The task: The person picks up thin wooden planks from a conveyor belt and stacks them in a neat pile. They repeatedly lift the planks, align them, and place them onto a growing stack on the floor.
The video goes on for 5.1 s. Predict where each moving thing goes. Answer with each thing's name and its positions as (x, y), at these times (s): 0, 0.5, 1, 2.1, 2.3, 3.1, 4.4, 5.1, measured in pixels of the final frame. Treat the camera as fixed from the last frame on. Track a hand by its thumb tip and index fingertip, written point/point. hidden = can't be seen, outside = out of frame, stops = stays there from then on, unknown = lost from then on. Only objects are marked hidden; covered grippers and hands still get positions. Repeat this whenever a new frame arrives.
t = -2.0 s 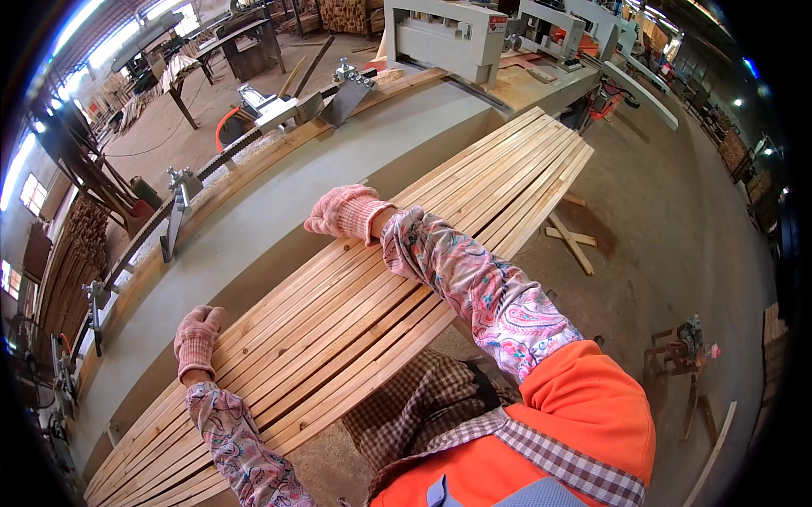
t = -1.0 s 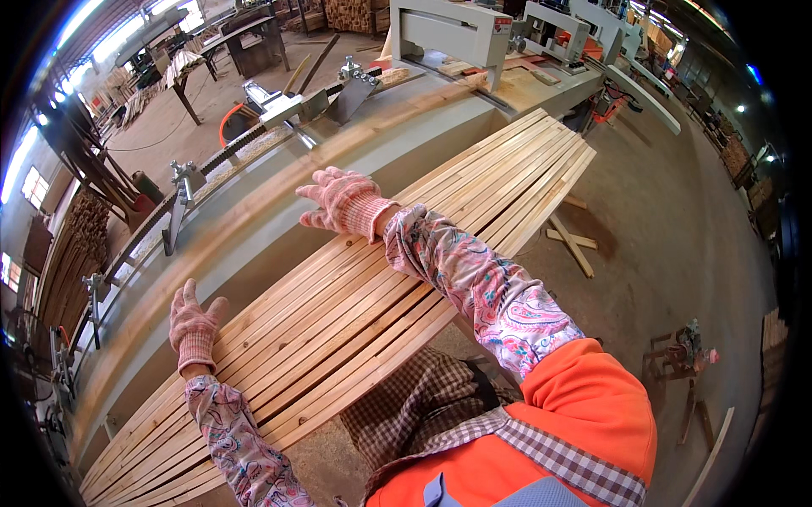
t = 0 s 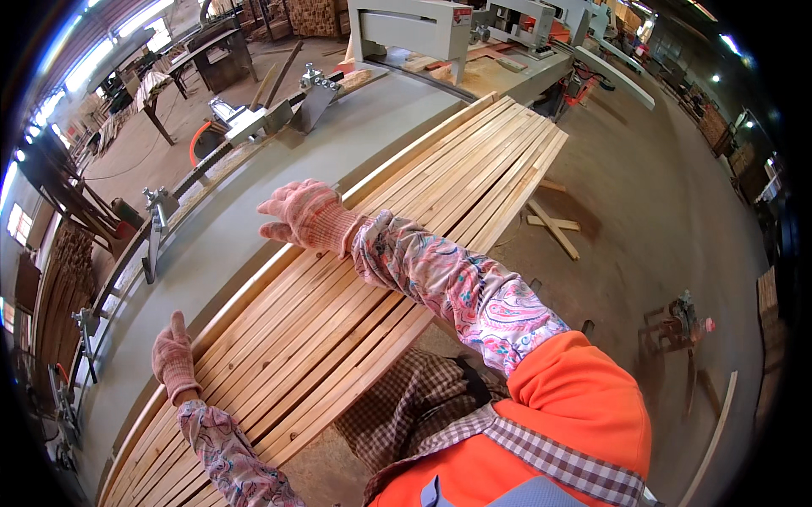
thin wooden plank: hidden (215, 191) (215, 191) (215, 191) (215, 191) (215, 191) (258, 275) (259, 282)
left hand: (180, 314)/(180, 338) (189, 316)/(185, 346) (183, 315)/(182, 346) (197, 326)/(189, 336) (197, 328)/(191, 328) (195, 322)/(163, 310) (184, 316)/(181, 334) (180, 322)/(178, 342)
right hand: (263, 233)/(266, 208) (273, 241)/(296, 234) (271, 242)/(299, 236) (278, 219)/(288, 218) (284, 225)/(294, 226) (274, 225)/(275, 206) (270, 228)/(273, 204) (274, 232)/(293, 228)

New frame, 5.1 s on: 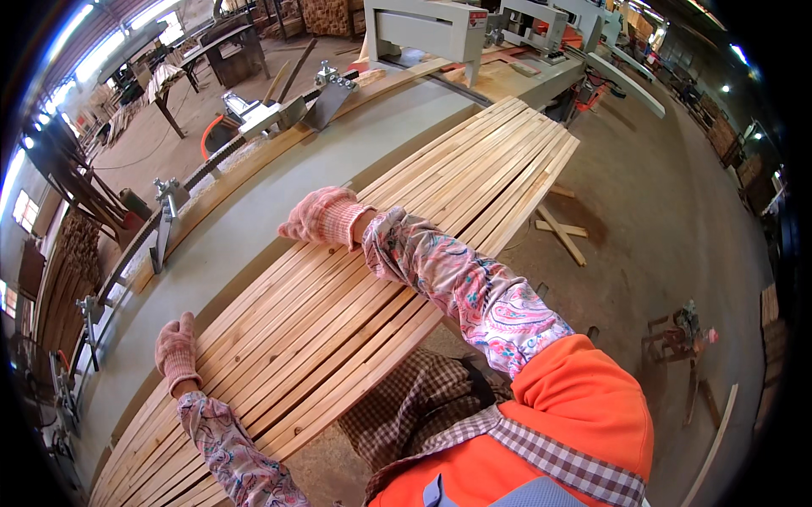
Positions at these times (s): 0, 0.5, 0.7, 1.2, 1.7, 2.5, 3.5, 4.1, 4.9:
thin wooden plank: (231, 183) (231, 183) (231, 183) (231, 183) (231, 183) (231, 183) (262, 268) stops
left hand: (186, 314)/(183, 334) (188, 316)/(184, 334) (187, 312)/(183, 334) (187, 309)/(184, 334) (190, 315)/(184, 332) (191, 314)/(163, 306) (190, 314)/(185, 321) (187, 317)/(182, 326) (182, 312)/(179, 327)
right hand: (284, 227)/(303, 224) (288, 230)/(304, 225) (287, 231)/(303, 224) (285, 230)/(304, 224) (285, 229)/(303, 224) (282, 228)/(283, 208) (279, 230)/(278, 203) (278, 230)/(277, 203) (291, 234)/(297, 233)

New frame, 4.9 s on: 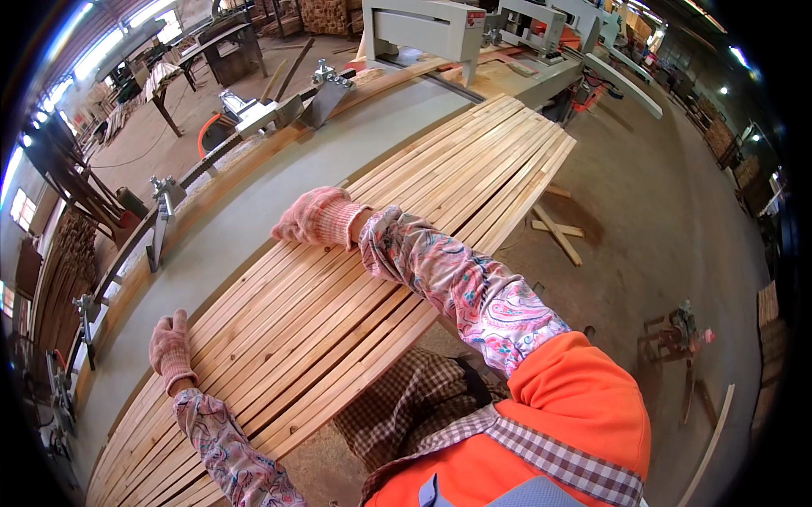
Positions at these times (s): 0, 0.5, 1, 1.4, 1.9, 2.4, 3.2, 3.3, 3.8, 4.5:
bundle of thin wooden planks: (321, 324) (321, 324) (321, 324) (321, 324) (321, 324) (321, 324) (321, 324) (321, 324) (324, 316) (249, 413)
thin wooden plank: (228, 181) (228, 181) (228, 181) (228, 181) (228, 181) (228, 181) (258, 258) (258, 258) (264, 253) hidden
left hand: (178, 311)/(175, 325) (178, 312)/(175, 324) (178, 312)/(175, 324) (179, 313)/(175, 323) (181, 315)/(158, 306) (184, 313)/(160, 307) (178, 326)/(179, 325) (177, 324)/(179, 324) (176, 317)/(172, 315) (185, 342)/(187, 354)
right hand: (286, 233)/(293, 232) (290, 233)/(290, 235) (288, 230)/(291, 232) (288, 231)/(291, 234) (284, 231)/(283, 227) (276, 233)/(275, 209) (273, 233)/(275, 209) (273, 233)/(275, 209) (284, 232)/(295, 223) (309, 234)/(326, 223)

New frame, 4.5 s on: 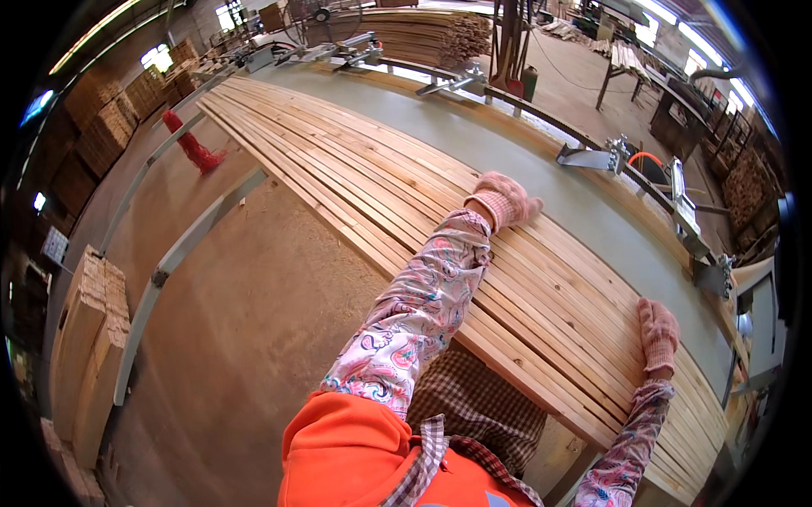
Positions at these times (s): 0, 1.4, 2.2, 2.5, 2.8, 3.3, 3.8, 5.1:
bundle of thin wooden planks: (488, 273) (488, 292) (542, 323) (565, 346) (565, 346) (564, 343) (568, 347) (571, 346)
thin wooden plank: (558, 152) (558, 152) (558, 152) (600, 258) (600, 267) (593, 265) hidden hidden
left hand: (537, 201)/(513, 199) (541, 207)/(517, 207) (547, 193)/(515, 187) (546, 202)/(534, 187) (547, 194)/(523, 188) (526, 192)/(520, 186) (542, 197)/(525, 193) (528, 195)/(537, 196)
right hand: (645, 300)/(648, 310) (649, 316)/(652, 318) (651, 302)/(664, 294) (636, 290)/(653, 281) (638, 290)/(654, 283) (631, 291)/(642, 288) (633, 295)/(639, 297) (635, 296)/(640, 299)

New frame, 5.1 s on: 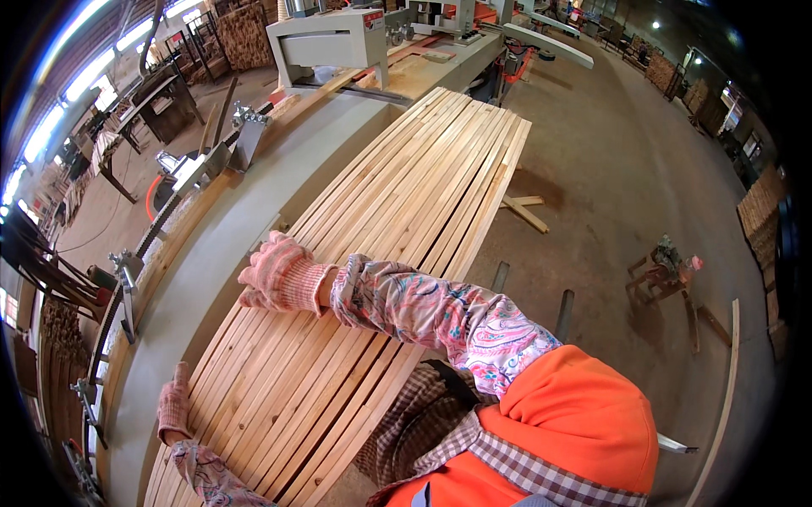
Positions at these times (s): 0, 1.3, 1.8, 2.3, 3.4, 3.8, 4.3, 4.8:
thin wooden plank: (197, 215) (197, 215) (225, 304) (224, 303) (231, 309) hidden hidden hidden
left hand: (177, 382)/(177, 368) (172, 363)/(179, 389) (179, 380)/(178, 369) (167, 362)/(165, 383) (176, 359)/(179, 381) (178, 375)/(173, 366) (178, 362)/(175, 371) (165, 352)/(181, 374)

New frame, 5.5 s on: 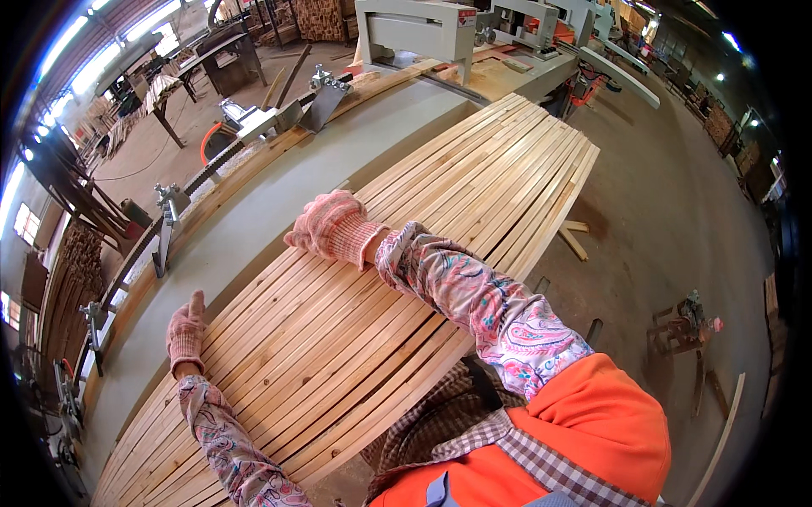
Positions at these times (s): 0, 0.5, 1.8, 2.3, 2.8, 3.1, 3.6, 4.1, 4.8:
bundle of thin wooden planks: (343, 332) (342, 333) (342, 329) (343, 329) (336, 341) (309, 366) (234, 404) (185, 451) (185, 451)
thin wooden plank: (231, 186) (268, 248) (268, 260) hidden hidden hidden hidden hidden hidden
left hand: (198, 292)/(198, 308) (202, 310)/(185, 298) (202, 316)/(197, 309) (208, 297)/(199, 313) (197, 323)/(197, 304) (227, 272)/(224, 288) (152, 374)/(150, 379) outside outside
right hand: (292, 238)/(309, 232) (286, 241)/(295, 224) (286, 246)/(298, 233) (285, 245)/(297, 236) (279, 251)/(283, 242) (320, 221)/(322, 210) (310, 216)/(307, 211) (167, 349)/(169, 344) (121, 436)/(132, 410)

